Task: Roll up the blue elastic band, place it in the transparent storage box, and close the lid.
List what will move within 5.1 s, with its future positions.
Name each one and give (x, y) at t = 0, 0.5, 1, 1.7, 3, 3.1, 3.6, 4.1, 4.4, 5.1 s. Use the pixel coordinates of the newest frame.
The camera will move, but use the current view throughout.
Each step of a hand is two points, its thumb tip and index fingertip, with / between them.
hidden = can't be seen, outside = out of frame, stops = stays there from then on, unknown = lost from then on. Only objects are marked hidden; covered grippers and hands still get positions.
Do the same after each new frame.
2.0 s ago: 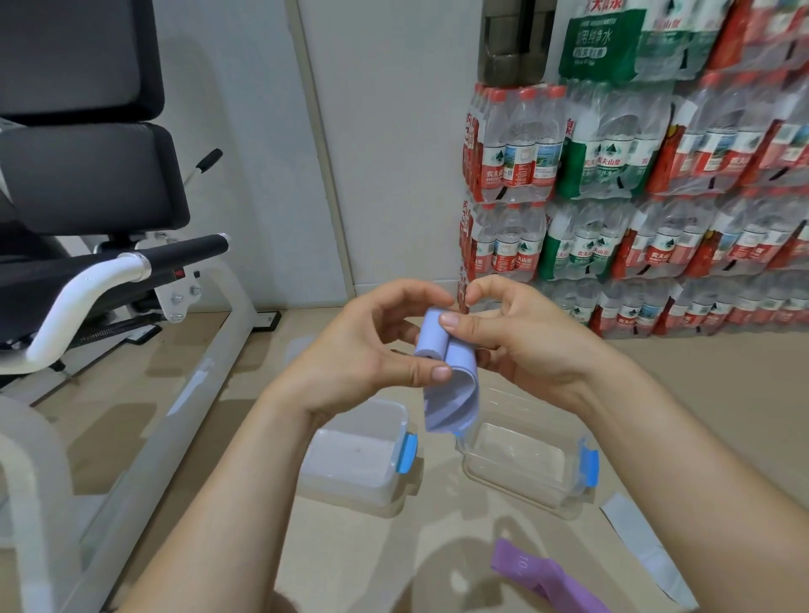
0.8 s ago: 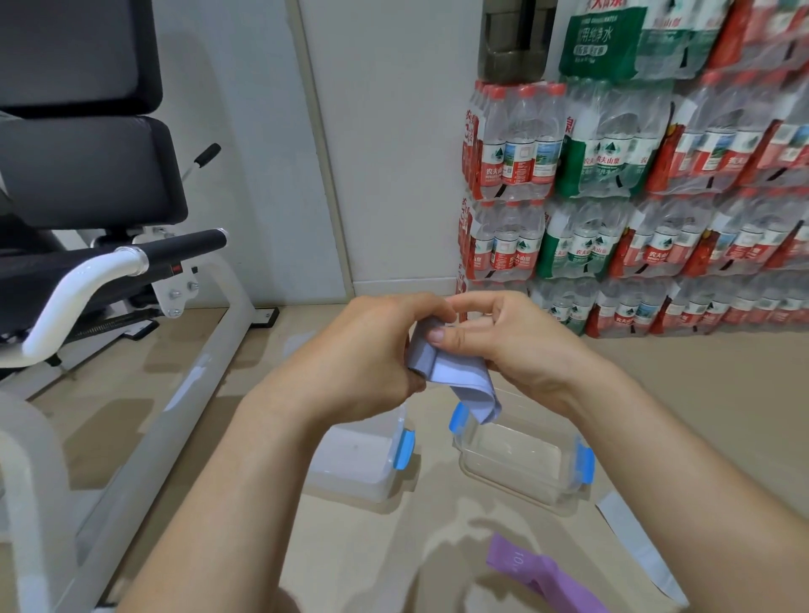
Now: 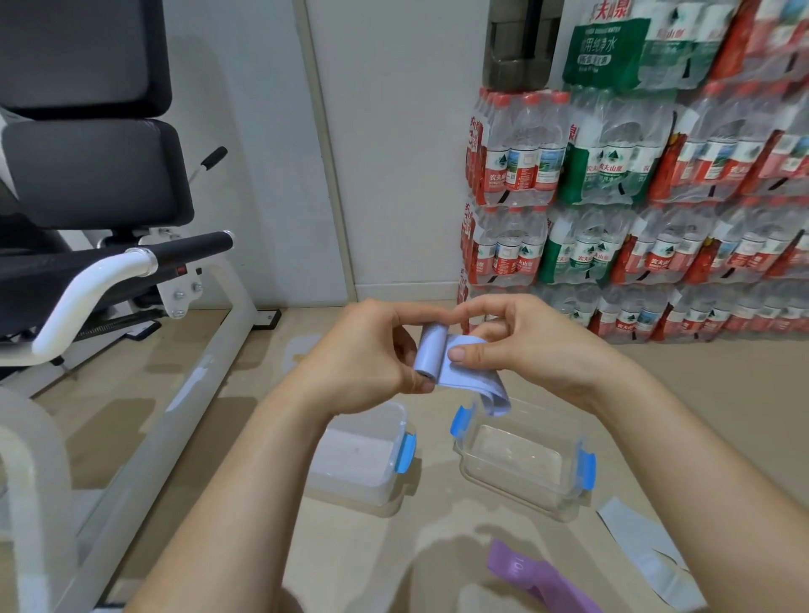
blue elastic band: (458, 364) (462, 370) (453, 346) (448, 326) (445, 344) (445, 346) (454, 325) (442, 321) (435, 329) (431, 320)
left hand: (434, 386)/(462, 317) (434, 371)/(468, 342) (441, 366)/(448, 296) (430, 349)/(434, 280) (438, 375)/(464, 313) (435, 373)/(464, 309) (458, 349)/(444, 281) (439, 349)/(449, 318) (436, 341)/(445, 322) (436, 334)/(433, 314)
right hand: (446, 355)/(444, 323) (426, 354)/(437, 298) (450, 325)/(439, 330) (456, 297)/(445, 321) (436, 329)/(439, 305) (432, 335)/(441, 302) (442, 334)/(472, 296) (424, 338)/(447, 287) (414, 329)/(440, 282) (437, 309)/(446, 296)

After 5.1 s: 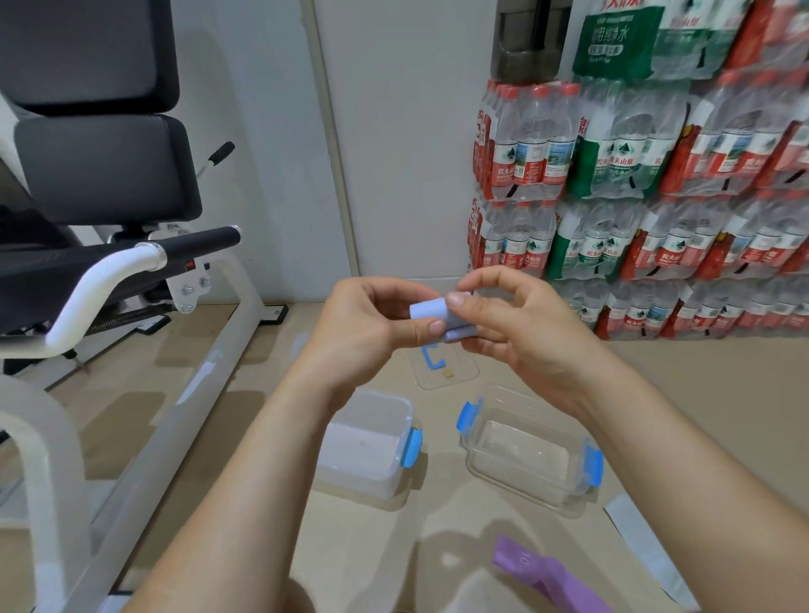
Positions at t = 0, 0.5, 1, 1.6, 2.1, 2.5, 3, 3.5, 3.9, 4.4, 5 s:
blue elastic band: (439, 315) (440, 321) (432, 316) (447, 250) (451, 297) (422, 283) (330, 361) (381, 428) (375, 425) (347, 472) (332, 486)
frosted storage box with blue latches: (362, 445) (362, 445) (362, 445) (362, 445) (362, 445) (362, 445) (362, 445) (343, 430) (366, 460) (385, 449) (383, 450)
left hand: (443, 329)/(441, 308) (447, 345)/(449, 317) (455, 342)/(439, 318) (461, 274)/(456, 243) (447, 311)/(446, 256) (407, 276)/(402, 251) (328, 369)/(323, 352) (317, 467)/(319, 452) (345, 460)/(350, 450) (320, 474)/(313, 452) (322, 475)/(314, 452)
right hand: (444, 303)/(454, 290) (439, 336)/(445, 262) (429, 328)/(428, 306) (464, 282)/(440, 283) (446, 305)/(456, 251) (435, 284)/(425, 263) (346, 364)/(348, 345) (393, 430)/(394, 429) (389, 423)/(387, 418) (350, 475)/(354, 473) (338, 491)/(332, 492)

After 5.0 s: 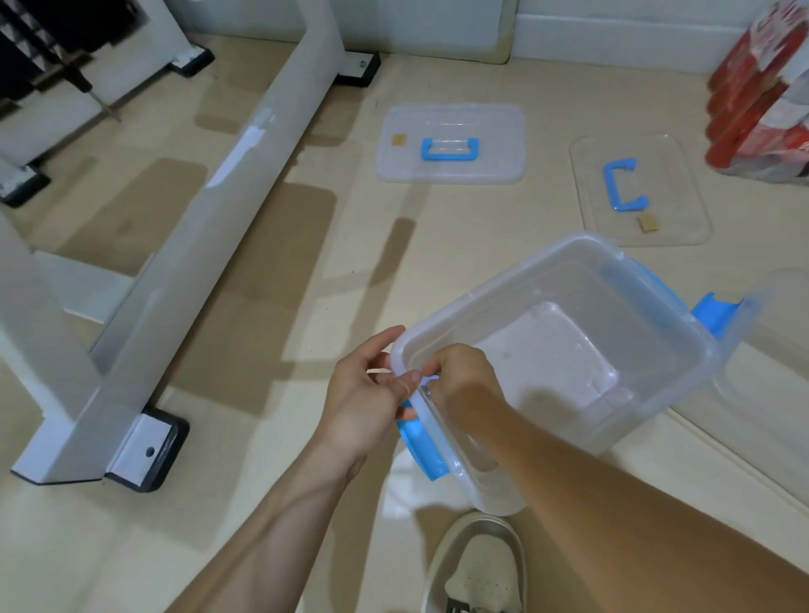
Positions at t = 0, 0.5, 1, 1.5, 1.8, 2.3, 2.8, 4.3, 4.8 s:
frosted storage box with blue latches: (550, 367) (547, 365) (549, 366) (549, 367) (550, 367) (550, 367) (533, 379) stops
frosted lid with blue handle: (450, 143) (450, 143) (450, 143) (450, 143) (450, 143) (450, 143) (450, 143) (471, 146) (548, 326)
left hand: (419, 371)/(407, 325) (419, 370)/(407, 324) (419, 370)/(409, 324) (419, 369)/(409, 324) (419, 367)/(408, 324) (416, 368)/(405, 325) (377, 247)/(395, 237) (357, 137)/(361, 152) (418, 360)/(422, 396)
right hand: (435, 381)/(424, 379) (448, 369)/(450, 355) (446, 392)/(434, 378) (442, 389)/(439, 389) (435, 384)/(435, 389) (442, 365)/(442, 351) (503, 198)/(491, 206) (594, 141)/(601, 111) (747, 319)/(702, 310)

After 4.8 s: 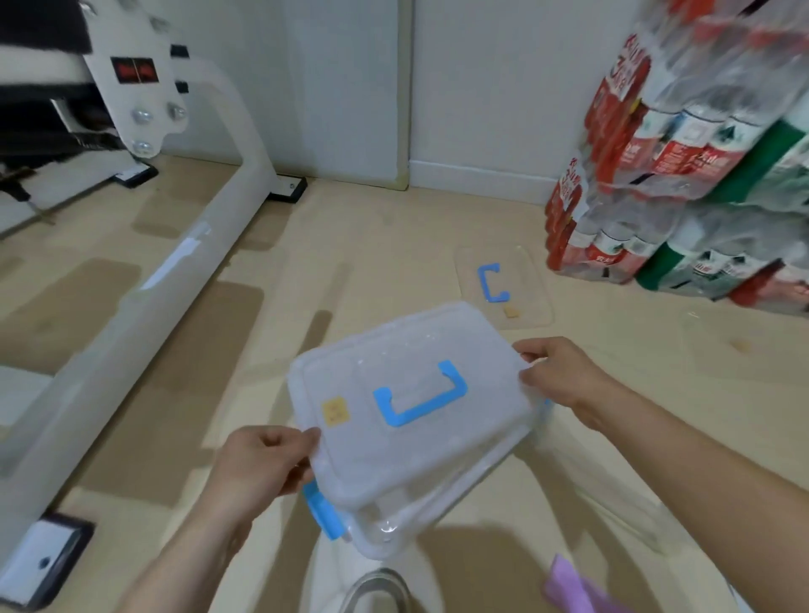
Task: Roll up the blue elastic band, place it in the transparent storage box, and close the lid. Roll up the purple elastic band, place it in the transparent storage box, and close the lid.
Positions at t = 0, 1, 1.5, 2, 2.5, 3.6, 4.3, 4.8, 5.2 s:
frosted lid with blue handle: (415, 398) (402, 409) (395, 398) (393, 397) (391, 396) (358, 380) stops
purple elastic band: (576, 590) (576, 590) (576, 590) (576, 590) (576, 590) (576, 590) (576, 590) outside outside
left hand: (313, 433)/(316, 462) (309, 447)/(299, 426) (299, 415)/(274, 395) (294, 418)/(298, 406) (287, 431)/(288, 392) (358, 367)/(387, 358) outside outside outside
right hand: (537, 385)/(516, 380) (492, 397)/(497, 366) (476, 390)/(504, 359) (486, 385)/(491, 383) (485, 393)/(481, 341) (523, 360)/(511, 337) outside outside outside

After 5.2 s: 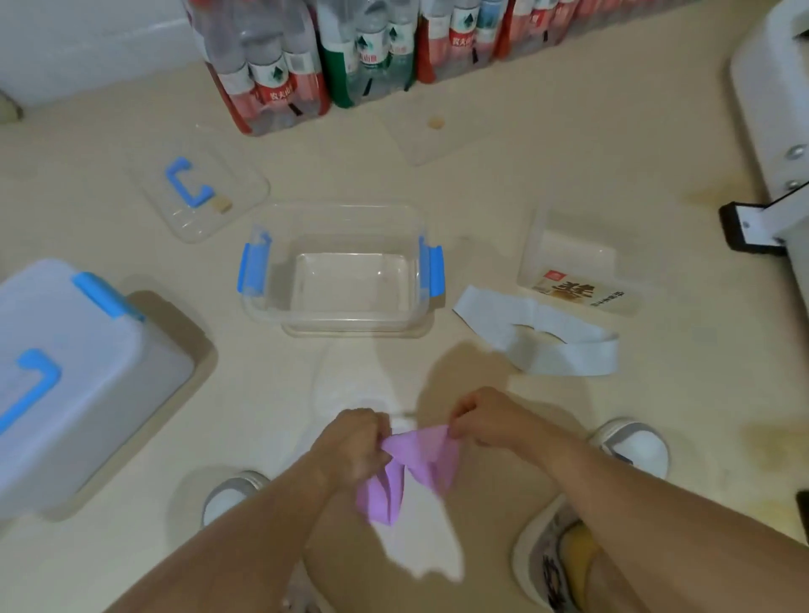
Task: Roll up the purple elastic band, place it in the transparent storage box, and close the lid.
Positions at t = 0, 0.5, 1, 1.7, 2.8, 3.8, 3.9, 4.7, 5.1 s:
purple elastic band: (411, 465) (326, 236) (365, 182) outside (292, 35) (142, 5) (159, 108) (169, 97) (263, 277)
left hand: (382, 451)/(384, 448) (183, 344)/(160, 344) unknown

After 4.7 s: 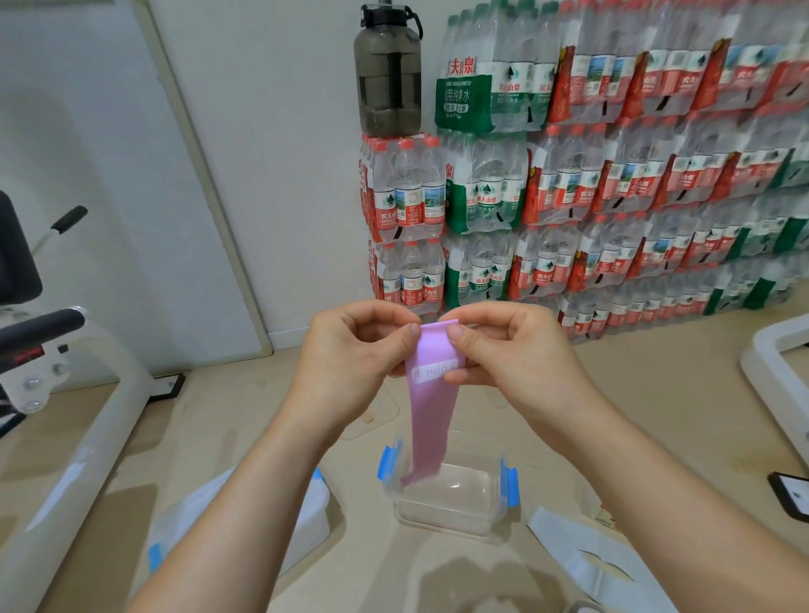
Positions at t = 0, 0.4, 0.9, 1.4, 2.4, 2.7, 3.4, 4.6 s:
purple elastic band: (431, 398) (447, 459) (435, 408) (420, 452) (439, 421) (452, 419) (439, 417) (431, 439)
left hand: (416, 328)/(419, 327) (420, 342)/(428, 340) (421, 337)/(431, 326) (422, 346)/(439, 344) (417, 342)/(429, 337) (417, 335)/(432, 328) (434, 341)/(437, 327) (439, 350)/(436, 335)
right hand: (445, 329)/(434, 323) (450, 337)/(440, 329) (445, 333)/(435, 326) (444, 342)/(438, 332) (445, 338)/(434, 334) (452, 335)/(441, 326) (452, 341)/(442, 327) (444, 349)/(440, 335)

